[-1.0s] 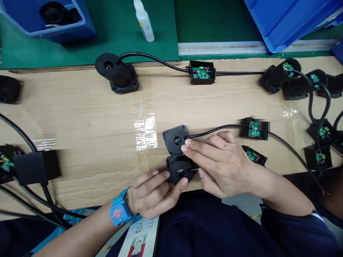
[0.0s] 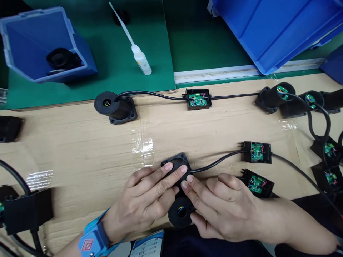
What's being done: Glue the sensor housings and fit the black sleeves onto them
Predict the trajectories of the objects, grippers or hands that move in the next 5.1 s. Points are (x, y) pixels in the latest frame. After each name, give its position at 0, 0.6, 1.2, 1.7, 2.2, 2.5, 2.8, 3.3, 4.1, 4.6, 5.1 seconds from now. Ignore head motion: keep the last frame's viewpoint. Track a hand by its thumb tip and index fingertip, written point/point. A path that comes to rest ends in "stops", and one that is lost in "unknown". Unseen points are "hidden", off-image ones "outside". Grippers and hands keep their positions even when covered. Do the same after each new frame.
black sensor housing with cable and circuit box: (182, 210) (182, 210) (182, 210) (182, 210) (182, 210) (182, 210) (184, 207) (179, 204) (174, 193) (169, 161) (170, 160)
black sensor housing with cable and circuit box: (176, 170) (177, 169) (177, 166) (175, 169) (174, 175) (175, 173) (174, 170) (177, 172) (175, 157) (171, 134) (173, 133)
left hand: (169, 186)/(174, 192) (175, 184)/(175, 189) (178, 181)/(189, 176) (177, 180)/(183, 179) (177, 183)/(175, 178) (177, 190)/(174, 183) (186, 222)/(179, 221) (181, 212)/(179, 212) (176, 195)/(166, 168) (177, 171)/(161, 135) (127, 114)/(94, 85)
right hand: (193, 215)/(183, 187) (199, 216)/(185, 186) (215, 183)/(204, 176) (206, 167)/(200, 164) (204, 166)/(200, 164) (205, 167)/(200, 165) (203, 167)/(199, 164) (209, 174)/(203, 163) (252, 187)/(254, 171) (238, 172)/(249, 149) (243, 103)/(237, 96)

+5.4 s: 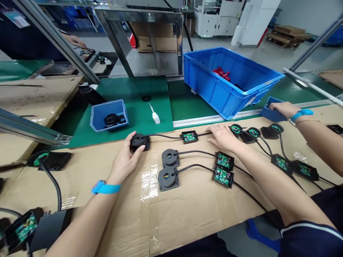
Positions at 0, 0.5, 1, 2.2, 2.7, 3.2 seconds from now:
black sensor housing with cable and circuit box: (168, 178) (168, 178) (167, 182) (196, 152) stops
black sensor housing with cable and circuit box: (170, 158) (170, 158) (169, 161) (201, 138) stops
black sensor housing with cable and circuit box: (140, 143) (150, 146) (171, 148) (206, 127) stops
left hand: (145, 146)/(135, 133) (155, 149)/(151, 132) (171, 184)/(174, 151) (186, 166)/(182, 134) outside outside
right hand: (208, 135)/(208, 133) (232, 124)/(229, 119) (245, 195)/(246, 168) unknown

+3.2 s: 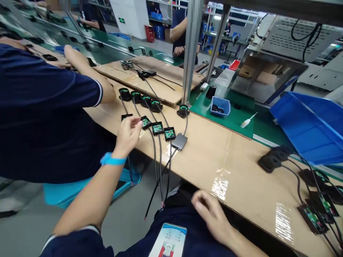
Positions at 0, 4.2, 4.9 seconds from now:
black sensor housing with cable and circuit box: (136, 97) hidden (205, 121)
black sensor housing with cable and circuit box: (125, 94) hidden (196, 114)
right hand: (193, 198)/(190, 192) (227, 213)/(211, 220) (218, 220)/(213, 218)

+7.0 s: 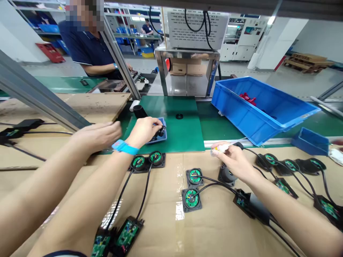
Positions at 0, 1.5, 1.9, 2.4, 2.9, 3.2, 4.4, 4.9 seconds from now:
black sensor housing with cable and circuit box: (191, 199) (202, 242) (204, 253) outside outside outside (207, 253) (210, 254)
white glue bottle with long nozzle: (221, 149) (260, 215) (255, 228) (250, 244) (251, 249) (249, 247) (235, 231) (237, 228)
right hand: (212, 149)/(211, 149) (263, 210)/(257, 206) (254, 227)/(245, 222) (236, 245)/(240, 239) (237, 253)/(239, 243) (233, 249)/(238, 242) (220, 238)/(226, 235) (226, 231)/(229, 231)

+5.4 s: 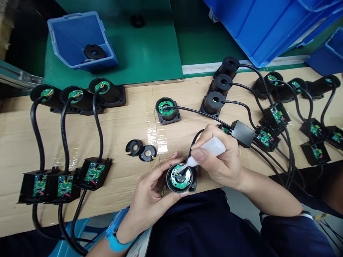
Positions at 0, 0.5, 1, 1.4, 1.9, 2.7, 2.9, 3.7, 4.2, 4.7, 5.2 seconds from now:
black sensor housing with cable and circuit box: (181, 178) (178, 173) stops
black sensor housing with cable and circuit box: (167, 111) (167, 111) (165, 111) (156, 134) (154, 140) (156, 139) (156, 140) (156, 142) (166, 136) stops
white glue bottle with long nozzle: (208, 151) (223, 135) (223, 103) (218, 106) (210, 119) (213, 114) (211, 120) (202, 138) (205, 102) (192, 111) (202, 104)
left hand: (187, 190)/(181, 160) (182, 182)/(179, 158) (174, 121)/(154, 101) (161, 136)/(156, 119) (158, 140)/(156, 124) (161, 141)/(158, 119) (161, 142)/(160, 119) (165, 144)/(163, 122) (168, 146)/(162, 121) (170, 147)/(162, 121) (171, 145)/(164, 121)
right hand: (187, 154)/(200, 157) (213, 126)/(213, 139) (219, 79)/(218, 108) (208, 91)/(207, 107) (191, 113)/(197, 116) (199, 105)/(201, 115) (193, 116)/(197, 117) (172, 143)/(183, 126) (190, 87)/(196, 105) (171, 108)/(187, 115) (188, 89)/(196, 107)

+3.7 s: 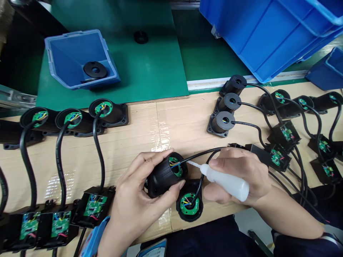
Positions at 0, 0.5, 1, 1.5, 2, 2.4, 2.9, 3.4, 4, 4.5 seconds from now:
black sensor housing with cable and circuit box: (190, 202) (190, 202) (190, 202) (190, 202) (190, 202) (190, 202) (189, 200) (191, 197) (190, 194) (187, 195)
black sensor housing with cable and circuit box: (167, 174) (175, 163) (177, 163) (178, 162) (175, 152) stops
white glue bottle with long nozzle: (227, 182) (227, 139) (209, 144) (220, 136) (199, 86) (167, 71) (163, 79) stops
black notched ring cap: (154, 178) (154, 178) (154, 178) (154, 178) (154, 178) (151, 178) (160, 198) (147, 210) (150, 210) (161, 232)
left hand: (177, 176)/(174, 152) (178, 174)/(172, 148) (181, 176)/(172, 147) (182, 173)/(174, 147) (136, 178)/(131, 163) (153, 198)/(150, 172) (159, 192)/(152, 194) (193, 216)/(180, 200) (164, 221)/(153, 196) (171, 236)/(164, 208)
right hand: (195, 193)/(208, 173) (216, 131)/(217, 141) (191, 149)/(205, 150) (210, 127)/(214, 139) (191, 86)/(191, 77) (162, 77)/(165, 66) (212, 184)/(205, 175) (210, 193)/(208, 189) (207, 190)/(207, 189) (206, 192)/(208, 190)

